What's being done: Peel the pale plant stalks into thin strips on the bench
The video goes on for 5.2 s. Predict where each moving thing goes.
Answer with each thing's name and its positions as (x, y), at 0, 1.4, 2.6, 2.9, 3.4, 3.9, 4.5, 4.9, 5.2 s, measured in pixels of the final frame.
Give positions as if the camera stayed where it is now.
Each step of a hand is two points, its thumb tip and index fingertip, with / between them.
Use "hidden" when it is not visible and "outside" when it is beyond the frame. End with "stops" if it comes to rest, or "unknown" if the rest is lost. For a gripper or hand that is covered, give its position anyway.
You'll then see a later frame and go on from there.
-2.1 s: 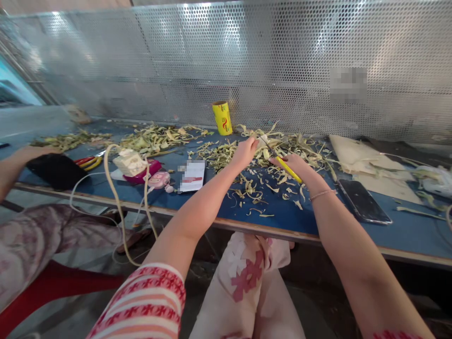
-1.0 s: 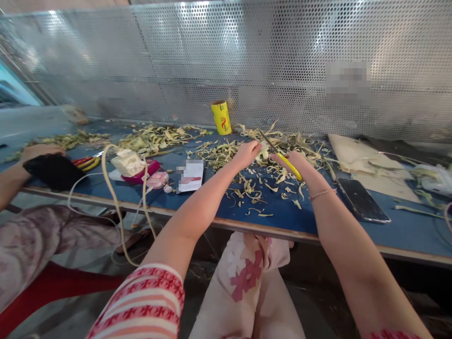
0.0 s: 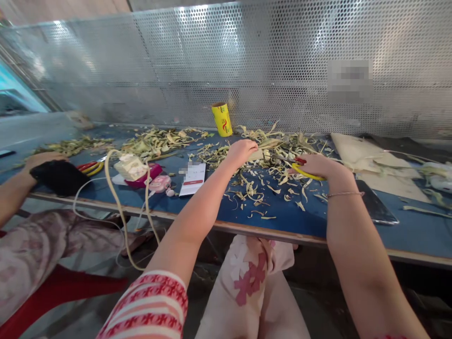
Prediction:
scissors with yellow and red handles: (297, 167) (288, 171) stops
pale plant stalk: (257, 154) (261, 166) (260, 161) stops
left hand: (257, 148)/(257, 151) (267, 160)/(267, 162) (263, 156)/(263, 158) (265, 157)/(265, 159) (265, 156)/(265, 159) (266, 157)/(267, 159) (262, 153)/(263, 155) stops
right hand: (288, 170)/(299, 167) (281, 175)/(293, 172) (281, 177)/(291, 171) (280, 176)/(290, 173) (280, 174)/(294, 175) stops

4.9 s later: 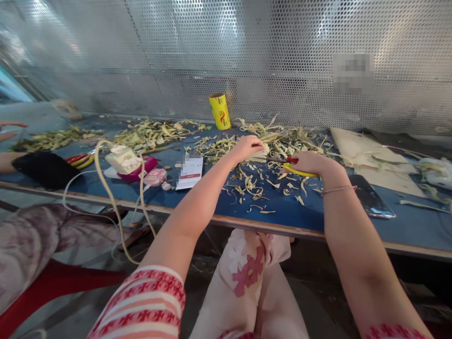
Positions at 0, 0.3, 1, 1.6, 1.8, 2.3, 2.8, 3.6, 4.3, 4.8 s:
scissors with yellow and red handles: (289, 165) (290, 164) (291, 165) (320, 165) stops
pale plant stalk: (260, 153) (260, 152) (261, 151) (253, 136) (251, 132) (258, 134) (262, 160) (267, 165) stops
left hand: (264, 148)/(263, 150) (263, 148)/(263, 150) (260, 147)/(262, 149) (249, 131)/(250, 132) (248, 128)/(248, 128) (261, 135)/(257, 134) (273, 143)/(268, 144) (275, 149)/(273, 147) (270, 149)/(271, 152) (269, 147)/(269, 150)
right hand: (279, 171)/(292, 168) (280, 170)/(293, 169) (279, 171)/(291, 168) (290, 165)/(299, 160) (289, 156)/(296, 151) (281, 143)/(284, 148) (277, 145)/(278, 149) (278, 148)/(275, 152) (275, 151)/(274, 155) (273, 148)/(269, 153)

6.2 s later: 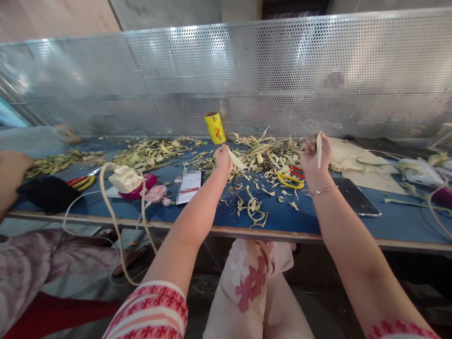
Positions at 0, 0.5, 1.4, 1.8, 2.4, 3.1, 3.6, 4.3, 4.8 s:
pale plant stalk: (235, 160) (247, 163) (259, 172) (257, 169) (254, 164) (259, 163) (256, 161) (247, 161) (266, 168)
thin pale stalk strip: (319, 151) (273, 149) hidden hidden hidden hidden hidden hidden hidden
left hand: (227, 141)/(228, 147) (246, 151)/(246, 148) (263, 153)/(258, 160) unknown
right hand: (318, 132)/(318, 142) (277, 150)/(277, 150) (264, 157)/(264, 159) (259, 161)/(259, 164) (262, 157)/(264, 158) (266, 152)/(268, 155) (261, 155)/(263, 158) (258, 162)/(259, 162) (266, 151)/(269, 149)

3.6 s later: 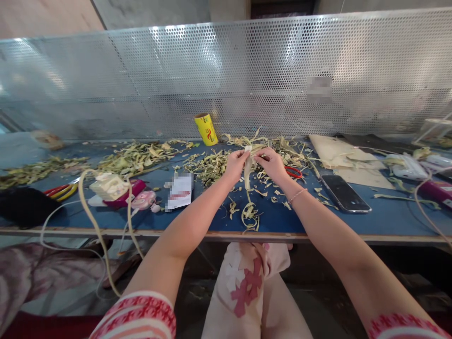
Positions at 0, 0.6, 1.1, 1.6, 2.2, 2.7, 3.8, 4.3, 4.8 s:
pale plant stalk: (248, 162) (238, 162) (257, 168) (252, 166) (231, 158) (252, 169) (254, 161) (251, 157) (254, 156)
left hand: (251, 150)/(248, 158) (240, 147)/(239, 150) (257, 153)/(256, 155) (249, 150)/(249, 153) (224, 144)/(223, 149) (250, 150)/(248, 155) (258, 159)/(258, 160) (257, 157)/(254, 159) (256, 155)/(255, 158)
right hand: (252, 156)/(254, 158) (249, 163)/(251, 163) (257, 151)/(260, 149) (254, 155)/(255, 155) (251, 162)/(253, 162) unknown

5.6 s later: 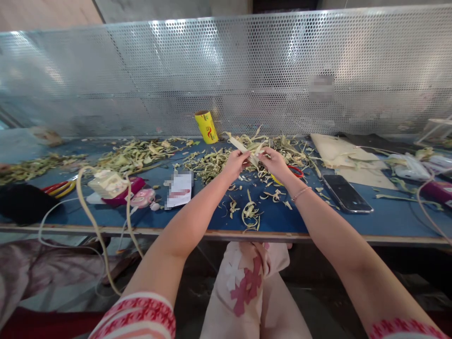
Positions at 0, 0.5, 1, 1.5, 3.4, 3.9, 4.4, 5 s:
pale plant stalk: (251, 154) (256, 155) (250, 154) (256, 156) (265, 152) (266, 150) (272, 147) (259, 149)
left hand: (253, 151)/(250, 154) (261, 155)/(258, 156) (255, 151)/(251, 154) (259, 155)/(254, 155) (265, 161)/(259, 162) (261, 165)/(258, 161) (265, 163)/(260, 162) (254, 157)/(252, 160)

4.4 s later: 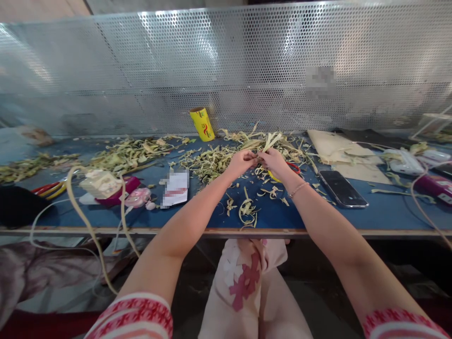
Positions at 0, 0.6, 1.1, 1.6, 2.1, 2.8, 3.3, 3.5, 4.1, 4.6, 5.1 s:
pale plant stalk: (268, 144) (255, 146) (255, 153) (256, 155) (261, 154) (258, 143) (262, 149) (261, 150) (254, 153) (251, 153) (255, 156)
left hand: (261, 160)/(256, 159) (251, 154)/(248, 157) (253, 160)/(254, 161) (256, 157)/(255, 158) (261, 162)/(260, 163) (247, 148)/(244, 151) (253, 153)/(247, 151) (254, 155)/(250, 152) (255, 154)/(255, 157) (257, 158)/(254, 161) (258, 157)/(256, 160)
right hand: (253, 151)/(258, 154) (260, 158)/(257, 152) (258, 151)/(258, 148) (257, 153)/(257, 154) (259, 153)/(265, 162) (254, 156)/(253, 153) (255, 158)/(253, 161) (255, 158)/(251, 161) (259, 153)/(255, 156) stops

